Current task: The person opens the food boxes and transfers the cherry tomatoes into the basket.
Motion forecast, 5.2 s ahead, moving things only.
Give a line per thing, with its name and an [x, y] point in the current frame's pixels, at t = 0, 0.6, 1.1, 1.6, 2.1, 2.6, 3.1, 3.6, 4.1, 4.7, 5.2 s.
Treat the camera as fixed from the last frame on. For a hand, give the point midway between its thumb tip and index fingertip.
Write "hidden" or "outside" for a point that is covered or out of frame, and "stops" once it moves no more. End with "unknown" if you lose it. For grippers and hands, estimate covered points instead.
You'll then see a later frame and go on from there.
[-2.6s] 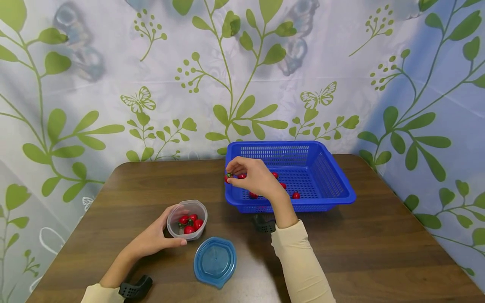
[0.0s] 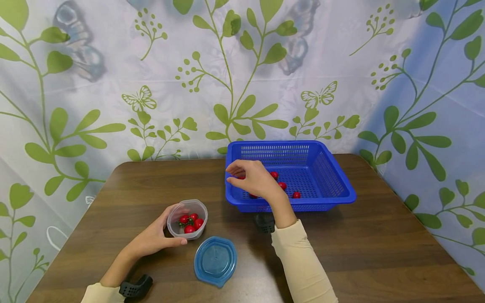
red cherry tomato: [183, 220] [183, 220] [183, 220] [183, 220] [180, 222] [181, 223] [181, 223] [181, 221] [188, 209] [214, 186] [231, 176]
right hand: [230, 178] [201, 196] [185, 215] [182, 225] [179, 228] [180, 231] [180, 230] [180, 226] [188, 211] [214, 189] [233, 179]

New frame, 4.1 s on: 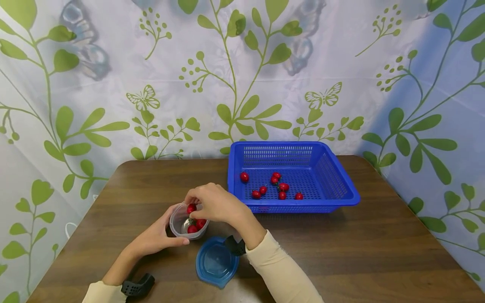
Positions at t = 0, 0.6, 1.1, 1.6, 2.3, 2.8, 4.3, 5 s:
red cherry tomato: [191, 209] [217, 186] [234, 177] [250, 171] [270, 168] [276, 170] hidden [272, 197]
right hand: [190, 211] [217, 190] [236, 179] [251, 173] [272, 170] [278, 171] [227, 183] [204, 202]

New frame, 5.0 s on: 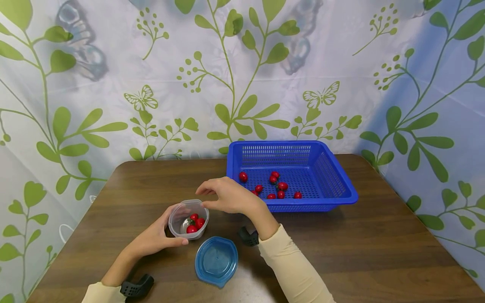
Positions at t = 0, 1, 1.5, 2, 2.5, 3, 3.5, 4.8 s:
red cherry tomato: [192, 229] [192, 229] [186, 226] [184, 224] [183, 224] [186, 215] [201, 196] [260, 170]
right hand: [202, 201] [187, 225] [184, 230] [183, 232] [181, 230] [185, 217] [201, 199] [261, 171]

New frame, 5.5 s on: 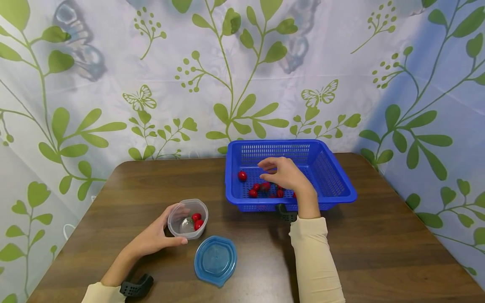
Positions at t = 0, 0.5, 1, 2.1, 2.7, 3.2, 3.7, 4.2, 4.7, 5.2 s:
red cherry tomato: [198, 224] [198, 224] [198, 224] hidden hidden hidden [181, 225] [181, 224] [186, 213] [201, 199]
right hand: [263, 172] [241, 176] [220, 187] [189, 225] [188, 228] [185, 231] [181, 233] [181, 228] [186, 216] [203, 201]

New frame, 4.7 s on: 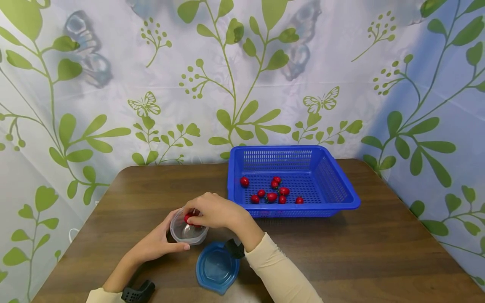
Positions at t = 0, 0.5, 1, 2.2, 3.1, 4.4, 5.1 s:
red cherry tomato: [189, 218] [204, 203] [226, 187] [260, 179] hidden [248, 202] [248, 202]
right hand: [188, 220] [205, 205] [228, 189] [263, 175] [243, 181] [195, 215] [187, 227]

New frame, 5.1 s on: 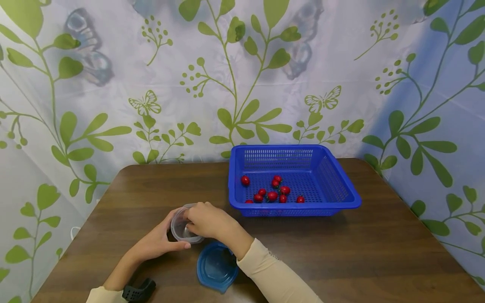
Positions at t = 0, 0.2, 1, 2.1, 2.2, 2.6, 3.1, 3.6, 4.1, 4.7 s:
red cherry tomato: hidden hidden [187, 227] [185, 225] [186, 222] [189, 211] [206, 194] [230, 178] [250, 171] [270, 171]
right hand: [189, 226] [188, 228] [186, 231] [186, 227] [186, 225] [189, 214] [206, 196] [231, 180] [252, 172] [272, 171]

